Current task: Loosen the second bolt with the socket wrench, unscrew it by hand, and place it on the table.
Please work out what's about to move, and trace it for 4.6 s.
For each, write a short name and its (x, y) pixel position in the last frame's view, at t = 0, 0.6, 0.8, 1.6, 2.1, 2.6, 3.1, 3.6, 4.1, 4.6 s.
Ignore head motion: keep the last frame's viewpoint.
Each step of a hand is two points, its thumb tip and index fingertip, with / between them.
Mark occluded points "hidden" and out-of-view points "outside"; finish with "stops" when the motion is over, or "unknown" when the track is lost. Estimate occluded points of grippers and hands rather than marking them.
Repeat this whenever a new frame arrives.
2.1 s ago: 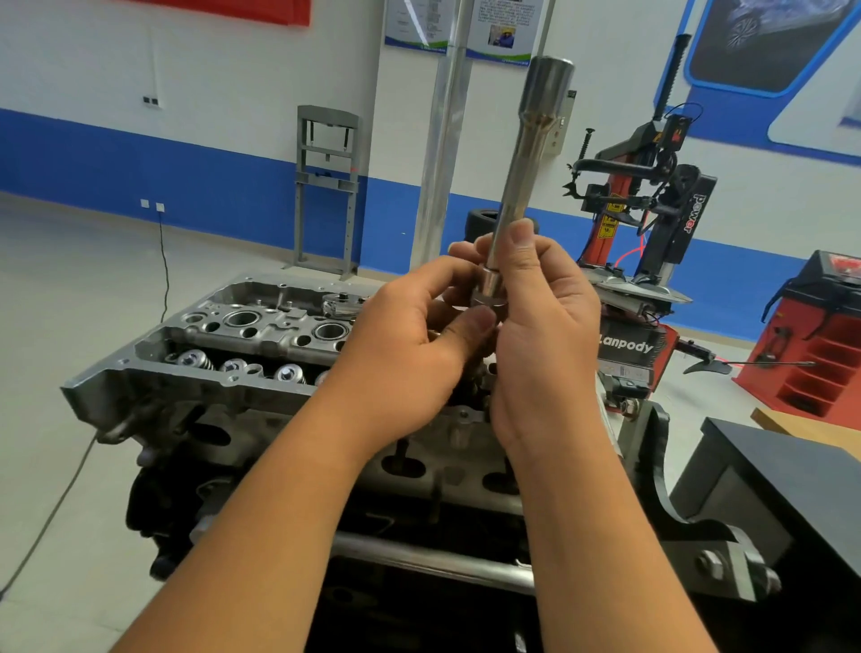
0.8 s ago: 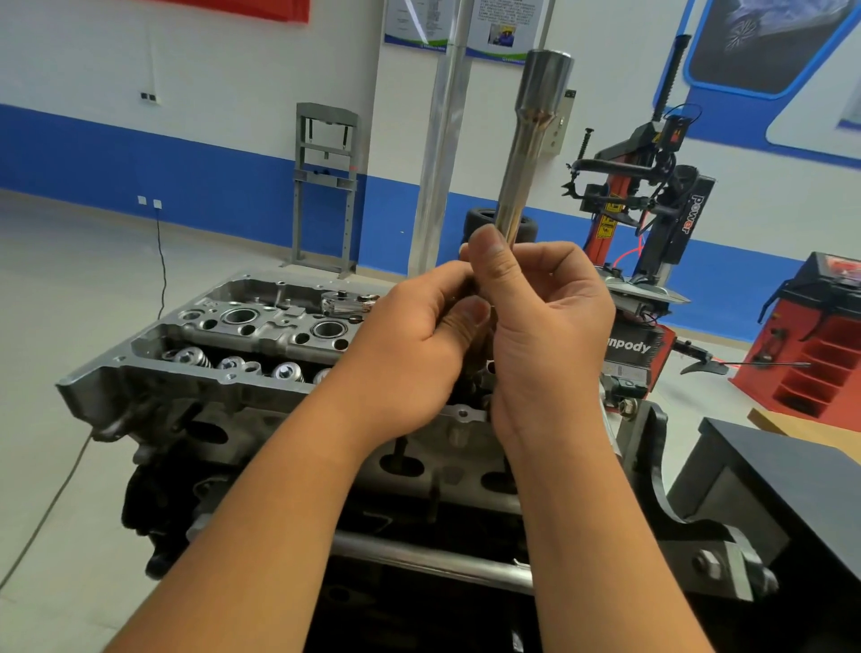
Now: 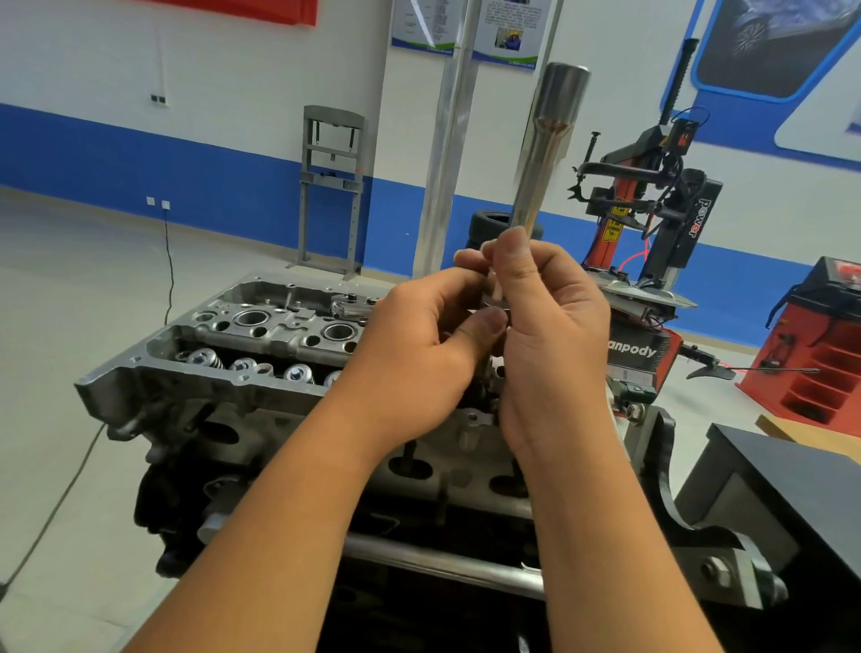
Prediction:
right hand: (506, 233)/(489, 254) (514, 226)/(502, 249) (508, 228)/(500, 252) (495, 238)/(486, 259) (480, 245)/(497, 263) (498, 234)/(492, 252) (523, 223)/(491, 249) (541, 224)/(487, 249) (535, 223)/(483, 248) (534, 225)/(488, 255)

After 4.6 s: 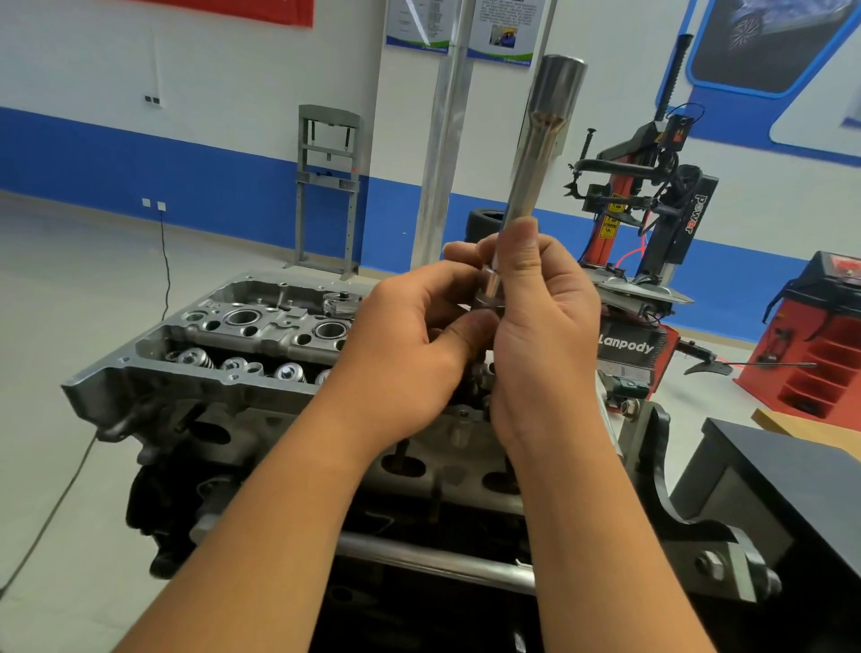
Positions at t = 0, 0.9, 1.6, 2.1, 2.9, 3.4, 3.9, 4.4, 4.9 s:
left hand: (492, 314)/(514, 278) (485, 314)/(507, 287) (496, 343)/(492, 297) (496, 341)/(489, 299) (502, 345)/(497, 296) (490, 334)/(504, 288) (487, 343)/(501, 288) (489, 343)/(505, 285) (493, 333)/(498, 289)
right hand: (522, 220)/(477, 251) (531, 219)/(475, 252) (496, 224)/(488, 250) (485, 232)/(480, 252) (507, 223)/(466, 254) (513, 226)/(466, 255) (518, 222)/(469, 254) (512, 217)/(483, 245) (498, 227)/(479, 249)

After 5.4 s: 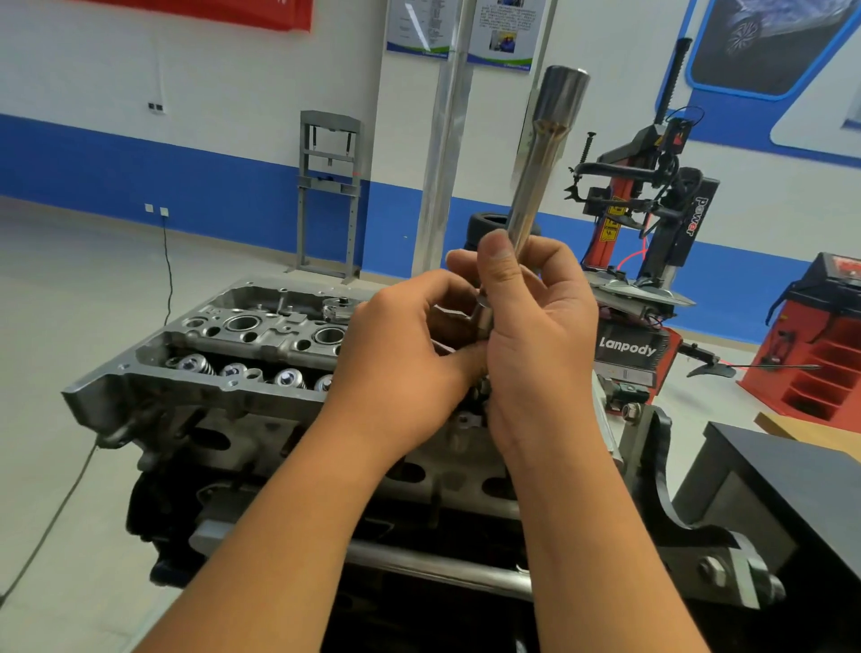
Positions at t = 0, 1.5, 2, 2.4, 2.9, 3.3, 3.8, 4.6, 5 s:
steel extension bar with socket bit: (521, 217) (509, 215) (468, 213) (499, 217) (508, 218) (510, 217) (503, 217) (519, 218) (515, 218)
left hand: (491, 345)/(493, 300) (492, 351)/(486, 297) (493, 350)/(488, 314) (478, 346)/(501, 313) (493, 345)/(496, 325) (482, 342)/(502, 326) (498, 343)/(500, 328) (496, 340)/(508, 349) (491, 345)/(500, 329)
right hand: (481, 238)/(488, 253) (478, 237)/(463, 256) (472, 239)/(474, 262) (481, 242)/(471, 256) (489, 234)/(477, 258) (487, 233)/(486, 243) (505, 231)/(468, 256) (502, 231)/(487, 260) (494, 239)/(486, 258)

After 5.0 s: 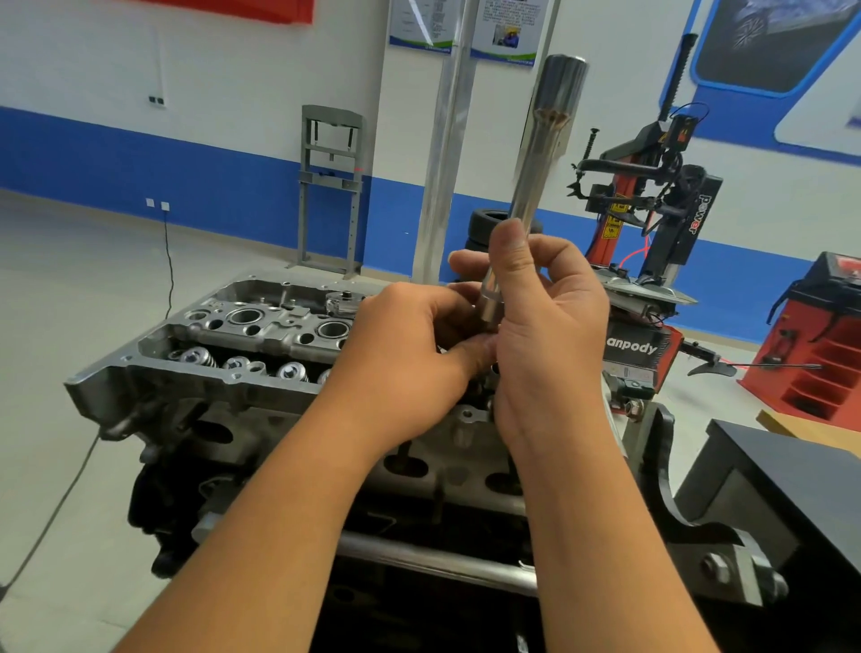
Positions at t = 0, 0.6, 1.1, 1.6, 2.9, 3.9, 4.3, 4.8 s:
steel extension bar with socket bit: (522, 210) (507, 207) (525, 211) (519, 211) (511, 207) (499, 212) (542, 188) (559, 127)
left hand: (496, 339)/(505, 323) (495, 351)/(502, 340) (494, 343)/(509, 347) (496, 343)/(518, 319) (490, 300)/(519, 284) (436, 346)/(493, 313) (379, 299)/(432, 283) (456, 342)/(474, 354)
right hand: (502, 231)/(492, 250) (485, 225)/(484, 253) (511, 216)/(487, 250) (506, 212)/(491, 242) (512, 208)/(477, 240) (493, 204)/(455, 252) (539, 173)/(492, 236) (571, 109)/(515, 180)

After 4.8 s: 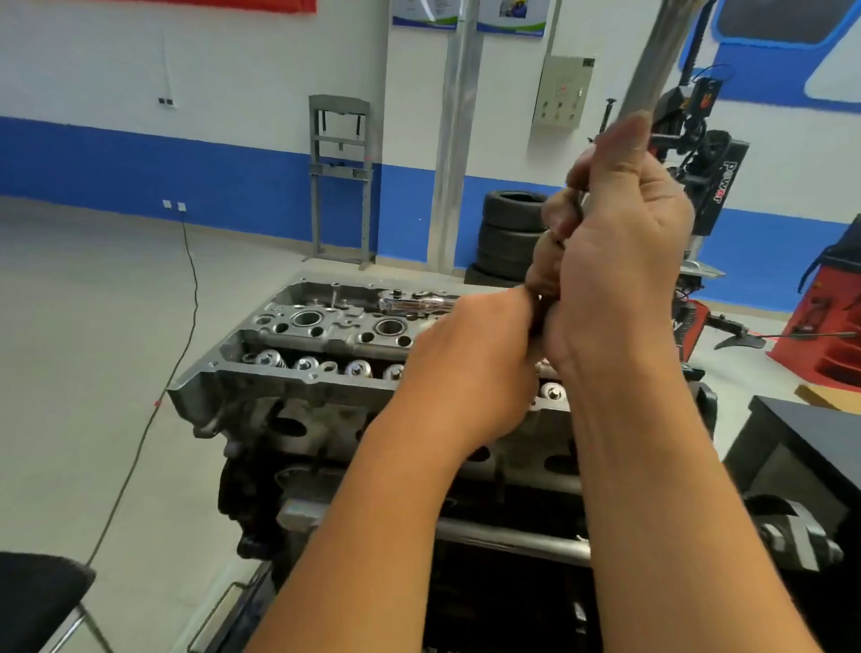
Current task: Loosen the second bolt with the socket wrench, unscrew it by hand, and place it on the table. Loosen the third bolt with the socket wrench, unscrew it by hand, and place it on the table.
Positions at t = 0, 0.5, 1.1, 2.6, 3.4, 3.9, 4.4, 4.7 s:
steel extension bar with socket bit: (626, 132) outside hidden hidden hidden (394, 350) (371, 249) (385, 242)
ratchet wrench with red handle: (430, 304) (430, 304) (430, 304) (430, 304) (430, 304) (430, 304) (497, 297) (498, 292)
left hand: (514, 336)/(537, 347) (765, 408)/(778, 431) unknown
right hand: (635, 112)/(582, 185) outside unknown

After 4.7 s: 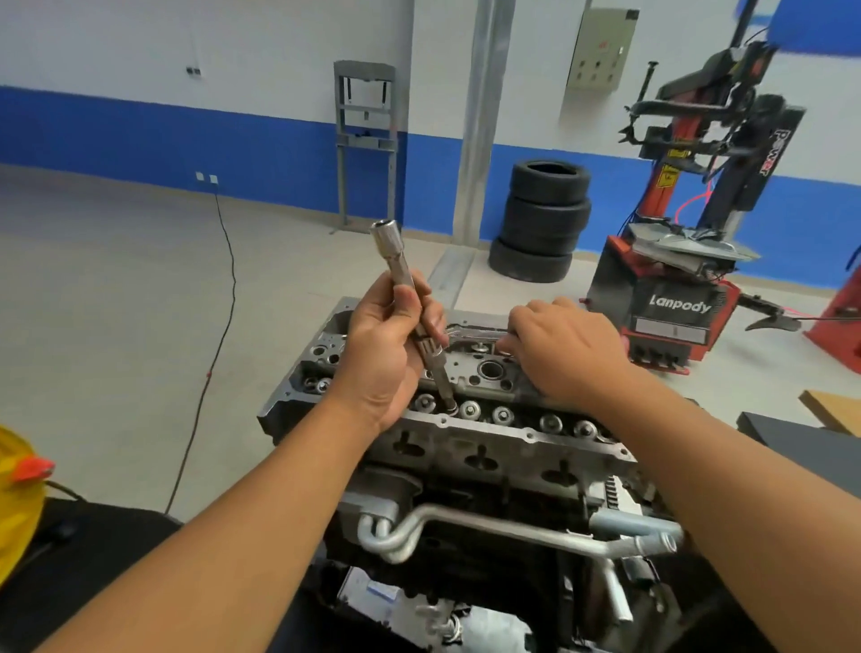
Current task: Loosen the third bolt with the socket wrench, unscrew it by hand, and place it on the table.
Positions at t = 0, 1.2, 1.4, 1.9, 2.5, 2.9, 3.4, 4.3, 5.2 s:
steel extension bar with socket bit: (417, 316) (455, 328) (455, 327) (470, 327) (466, 322) (474, 325) (471, 325) (471, 327) (455, 329)
ratchet wrench with red handle: (509, 338) (608, 243) (603, 240) (634, 266) (656, 327) (682, 356) (712, 310) (612, 358) (575, 305)
left hand: (414, 282)/(431, 294) (468, 333)/(475, 331) (467, 332)/(474, 332) (481, 333)/(484, 338) (477, 338)/(478, 340) (480, 343)/(475, 347) (479, 342)/(474, 347) (480, 343)/(479, 349) (528, 234)/(503, 243)
right hand: (499, 335)/(522, 340) (514, 232)/(469, 159) (508, 233)/(450, 166) (578, 232)/(525, 194) (527, 236)/(489, 188) (549, 248)/(514, 198) (546, 248)/(503, 180) (487, 369)/(469, 190) (562, 354)/(591, 364)

